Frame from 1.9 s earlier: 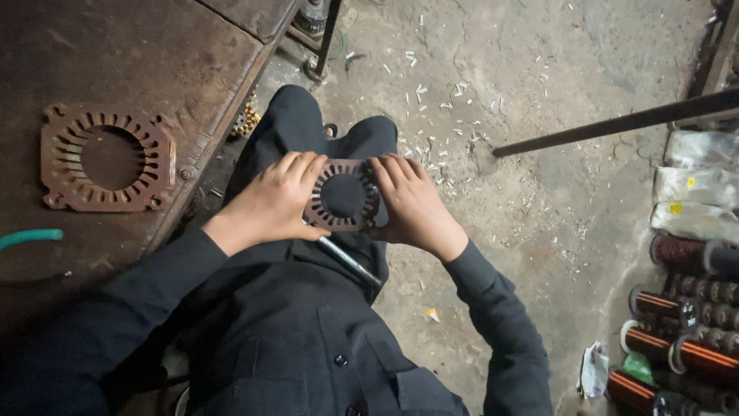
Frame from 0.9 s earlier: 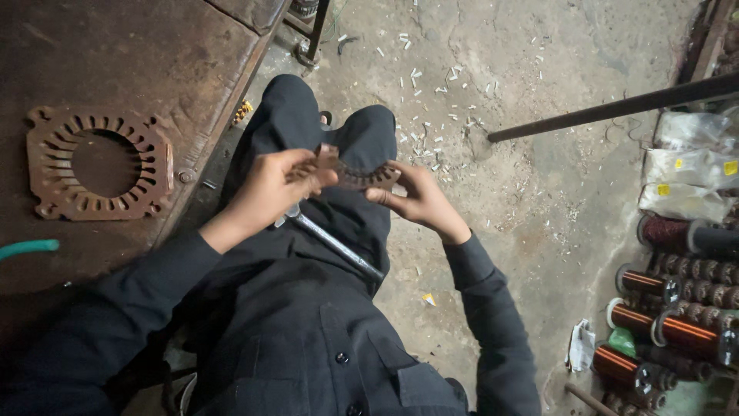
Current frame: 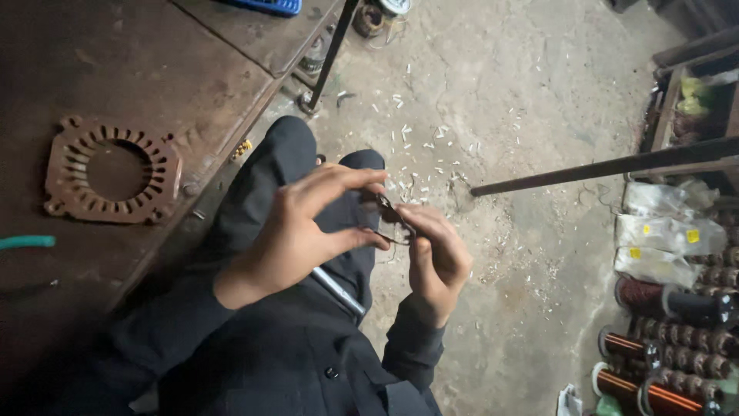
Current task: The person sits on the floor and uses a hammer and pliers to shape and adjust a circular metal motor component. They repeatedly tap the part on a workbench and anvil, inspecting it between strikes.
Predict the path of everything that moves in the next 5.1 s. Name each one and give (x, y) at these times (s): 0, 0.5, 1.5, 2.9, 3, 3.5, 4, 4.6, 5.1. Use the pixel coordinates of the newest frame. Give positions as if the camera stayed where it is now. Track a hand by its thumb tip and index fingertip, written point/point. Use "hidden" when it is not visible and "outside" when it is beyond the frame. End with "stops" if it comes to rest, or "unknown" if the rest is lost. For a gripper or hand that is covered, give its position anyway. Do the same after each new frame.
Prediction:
thin rusty slotted stator lamination: (386, 211) (370, 221) (373, 238) (353, 241) (351, 238) (314, 265) (315, 211) (322, 192) (318, 163)
metal-handled hammer: (329, 283) (329, 283) (329, 283) (329, 283) (329, 283) (329, 283) (329, 283) (329, 283) (309, 248)
left hand: (378, 238)/(380, 185) (376, 235)/(378, 201) (369, 233)/(354, 228) (346, 249)/(351, 226) (347, 246)/(349, 222) (340, 237)/(339, 231) (326, 177)/(321, 179) (332, 161)/(327, 164) (309, 126)/(313, 130)
right hand: (415, 238)/(412, 209) (390, 250)/(422, 232) (375, 260)/(382, 239) (365, 246)/(364, 247) (361, 244)/(361, 244) (347, 246)/(349, 248) (337, 224)/(336, 204) (316, 229)/(326, 239) (308, 261)/(326, 245)

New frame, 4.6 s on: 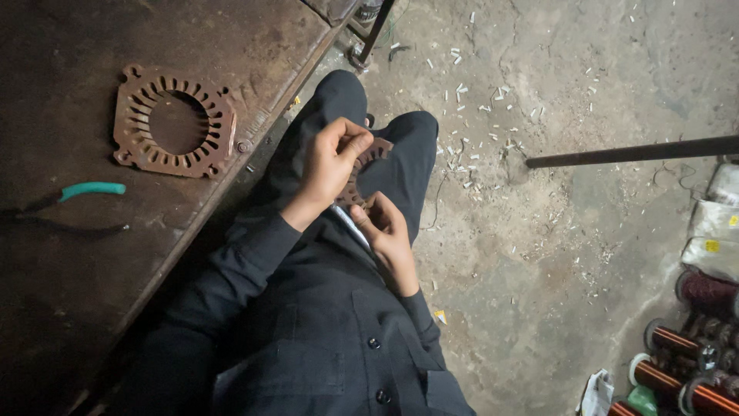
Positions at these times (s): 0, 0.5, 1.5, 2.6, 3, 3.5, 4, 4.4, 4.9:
thin rusty slotted stator lamination: (358, 171) (355, 140) (359, 118) (557, 140) (721, 127) (726, 119) outside outside outside
metal-handled hammer: (356, 230) (344, 226) (490, 349) (582, 179) (723, 230) outside outside outside outside
left hand: (369, 138)/(364, 141) (347, 101)/(351, 105) (345, 69)/(354, 69) (575, 116)/(573, 113) outside outside outside outside outside
right hand: (351, 208)/(362, 219) (343, 238)/(360, 223) (472, 344)/(444, 328) (560, 162)/(562, 170) (720, 220)/(701, 221) outside outside outside outside

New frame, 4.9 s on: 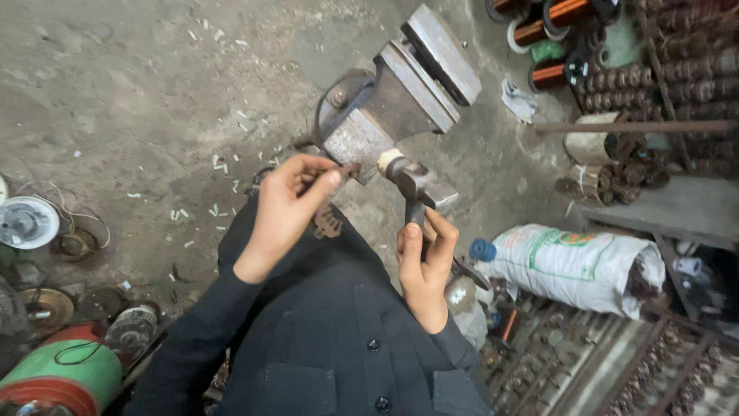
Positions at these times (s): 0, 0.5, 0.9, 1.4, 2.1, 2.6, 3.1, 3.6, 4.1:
metal-handled hammer: (415, 208) (398, 206) (386, 193) (398, 171) (397, 181) (395, 184) (400, 192) stops
right hand: (409, 232)/(426, 212) (396, 231)/(414, 209) (387, 216)/(396, 195) (399, 200)/(405, 169) (396, 206)/(407, 182) (396, 207)/(404, 187) (404, 220)/(415, 202) (400, 211)/(413, 188) (393, 215)/(409, 202)

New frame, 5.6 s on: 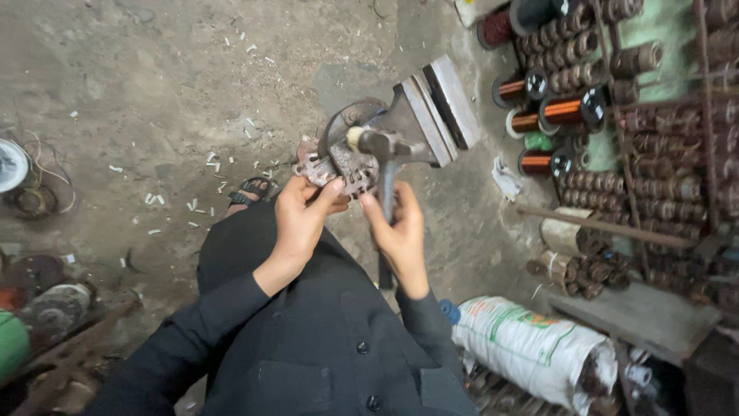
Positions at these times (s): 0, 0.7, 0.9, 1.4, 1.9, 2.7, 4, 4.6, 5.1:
thin rusty slotted stator lamination: (333, 180) (320, 181) (324, 185) (322, 182) (326, 180) (332, 168) (366, 181) (358, 172) (351, 173)
metal-handled hammer: (386, 191) (497, 216) (400, 194) (424, 226) (403, 187) (406, 188) (397, 199) (395, 168) (386, 149)
left hand: (334, 185)/(331, 183) (325, 186)/(323, 177) (328, 187)/(324, 179) (329, 187)/(327, 177) (328, 185)/(329, 183) (335, 173)/(335, 169) (358, 212)/(362, 189) (359, 172)/(352, 175) (350, 172)/(334, 173)
right hand: (365, 197)/(376, 191) (433, 233)/(429, 215) (408, 214)/(419, 190) (418, 227)/(420, 211) (409, 210)/(416, 193) (404, 198)/(415, 173) (371, 208)/(383, 194) (376, 170)/(379, 174) (368, 158)/(383, 172)

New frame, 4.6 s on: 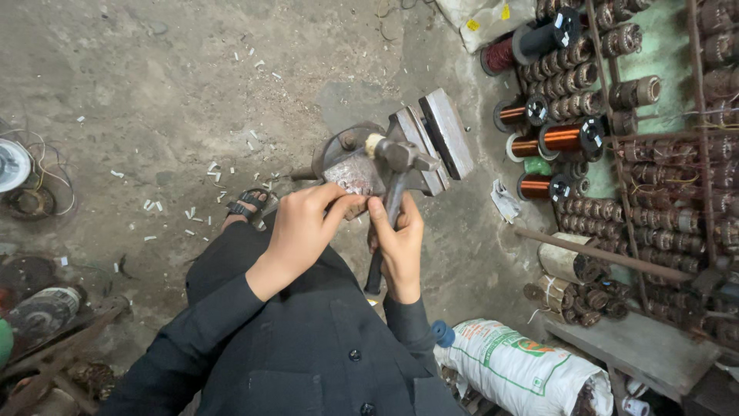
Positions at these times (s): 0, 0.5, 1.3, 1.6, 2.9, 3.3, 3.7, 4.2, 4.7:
thin rusty slotted stator lamination: (356, 199) (349, 198) (354, 190) (356, 188) (360, 186) (356, 187) (356, 181) (360, 180) (337, 176)
metal-handled hammer: (393, 196) (385, 178) (388, 167) (387, 174) (423, 228) (409, 234) (400, 218) (405, 213) (390, 212)
left hand: (356, 199)/(349, 201) (348, 198)/(332, 198) (352, 199)/(336, 183) (354, 199)/(348, 163) (353, 193)/(339, 160) (355, 195)/(339, 164) (363, 189)/(352, 167) (357, 182)/(340, 174) (322, 180)/(315, 179)
right hand: (373, 198)/(376, 201) (366, 185)/(381, 200) (371, 180)/(385, 189) (368, 188)/(379, 187) (409, 236)/(428, 228) (391, 238)/(405, 228) (391, 229)/(404, 216) (390, 226)/(408, 211) (378, 226)/(396, 206)

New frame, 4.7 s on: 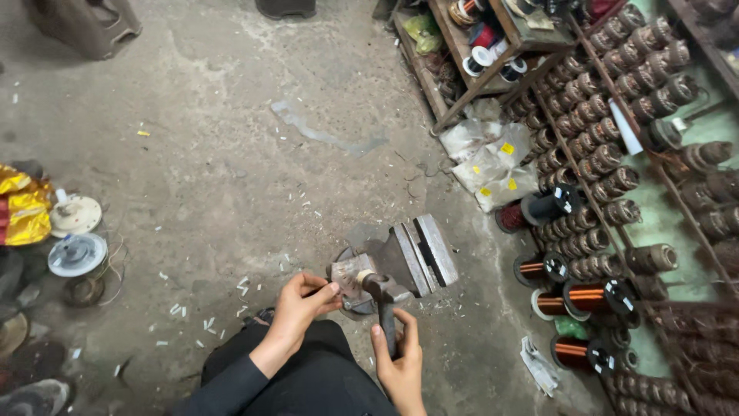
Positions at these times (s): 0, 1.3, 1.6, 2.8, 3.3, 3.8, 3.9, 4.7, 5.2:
thin rusty slotted stator lamination: (345, 282) (341, 273) (342, 272) (346, 272) (346, 267) (369, 265) (361, 263) (371, 262) (378, 258)
metal-handled hammer: (386, 314) (442, 305) (392, 289) (400, 261) (390, 292) (412, 301) (382, 286) (402, 277) (404, 259)
left hand: (333, 284)/(327, 283) (342, 276)/(328, 283) (342, 275)/(330, 282) (342, 272)/(331, 279) (338, 265)/(334, 264) (341, 285)/(359, 274) (342, 284)/(359, 272) (344, 287)/(367, 269) (349, 284)/(373, 267)
right hand: (375, 327)/(391, 310) (419, 330)/(438, 314) (389, 316)/(404, 298) (399, 288)/(410, 265) (387, 314)/(401, 295) (401, 317)/(416, 303) (381, 305)/(392, 291) (398, 302)/(413, 281) (401, 280)/(416, 260)

